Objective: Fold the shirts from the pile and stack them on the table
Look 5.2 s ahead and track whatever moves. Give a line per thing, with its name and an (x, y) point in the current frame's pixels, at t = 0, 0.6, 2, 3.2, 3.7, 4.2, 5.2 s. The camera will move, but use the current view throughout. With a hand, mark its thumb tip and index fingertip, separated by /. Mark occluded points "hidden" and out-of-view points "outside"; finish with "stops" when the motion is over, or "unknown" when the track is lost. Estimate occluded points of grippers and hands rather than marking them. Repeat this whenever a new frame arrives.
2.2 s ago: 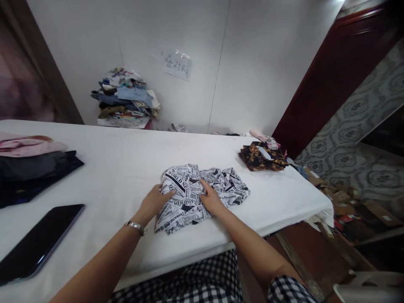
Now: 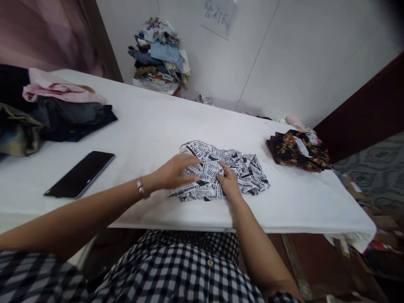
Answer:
black-and-white newspaper-print shirt: (216, 172) (217, 169) (213, 174) (217, 175) (217, 175) (231, 123) (200, 171)
left hand: (199, 177)/(202, 163) (189, 180)/(193, 184) (200, 153)/(196, 142) (225, 153)/(223, 141) (228, 156)/(228, 151) (220, 102)/(220, 86) (188, 158)/(188, 150)
right hand: (217, 175)/(219, 163) (217, 174)/(218, 162) (220, 180)/(228, 168) (230, 192)/(226, 193) (226, 178)/(226, 176) (253, 137)/(257, 131) (220, 168)/(222, 160)

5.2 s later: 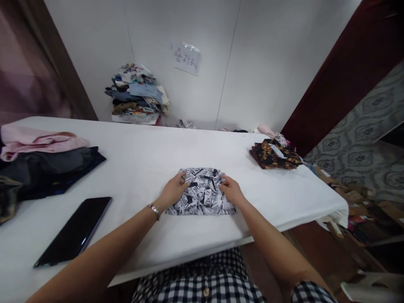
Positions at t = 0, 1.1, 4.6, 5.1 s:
black-and-white newspaper-print shirt: (202, 192) (199, 190) (282, 154) (282, 154)
right hand: (219, 184)/(219, 176) (222, 187)/(223, 174) (248, 173)/(247, 170) (183, 188)/(181, 183)

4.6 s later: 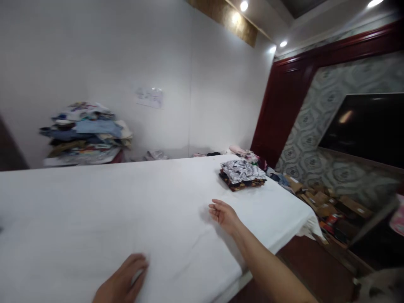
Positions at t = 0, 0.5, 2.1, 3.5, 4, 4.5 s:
pink polka-dot shirt: outside outside outside (154, 208) (151, 215) (133, 224)
right hand: (214, 205)/(214, 201) (116, 256)/(120, 246) (125, 248)/(130, 242) (197, 190)/(197, 191) (193, 191)/(189, 190) unknown

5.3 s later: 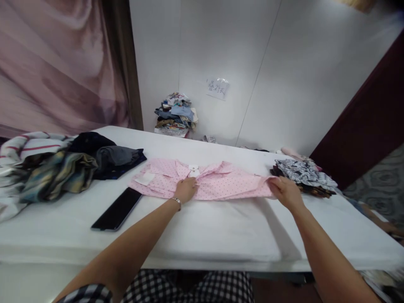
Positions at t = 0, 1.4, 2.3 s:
left hand: (198, 185)/(199, 185) (192, 195)/(192, 184) (188, 186)/(189, 185)

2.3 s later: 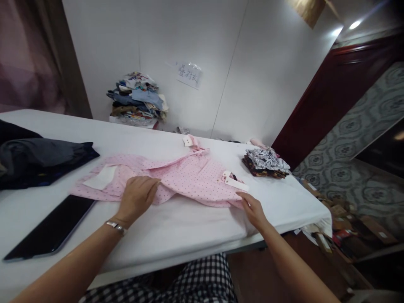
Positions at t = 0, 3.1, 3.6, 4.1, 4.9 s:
pink polka-dot shirt: (177, 178) (188, 135) (203, 121) (189, 171) (177, 176)
left hand: (158, 184)/(160, 183) (131, 76)/(122, 82) (126, 91)/(122, 92) (118, 193)/(124, 193) (98, 208)/(115, 203)
right hand: (243, 200)/(237, 195) (265, 106)/(264, 106) (270, 143)/(269, 142) (253, 200)/(248, 200) (221, 173)/(222, 168)

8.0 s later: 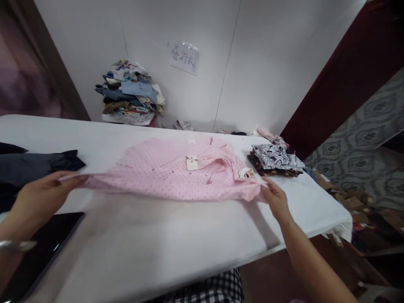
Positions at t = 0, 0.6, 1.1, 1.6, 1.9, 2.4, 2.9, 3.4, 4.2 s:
pink polka-dot shirt: (180, 171) (185, 164) (189, 165) (194, 181) (189, 182) (187, 182) (188, 180) (190, 180) (195, 183)
right hand: (261, 186)/(261, 178) (246, 160)/(250, 157) (256, 183)/(258, 176) (273, 192)/(273, 185) (242, 169)/(239, 166) (238, 140)/(237, 140) (249, 164)/(252, 166) (252, 164)/(254, 172) (248, 174)/(249, 178)

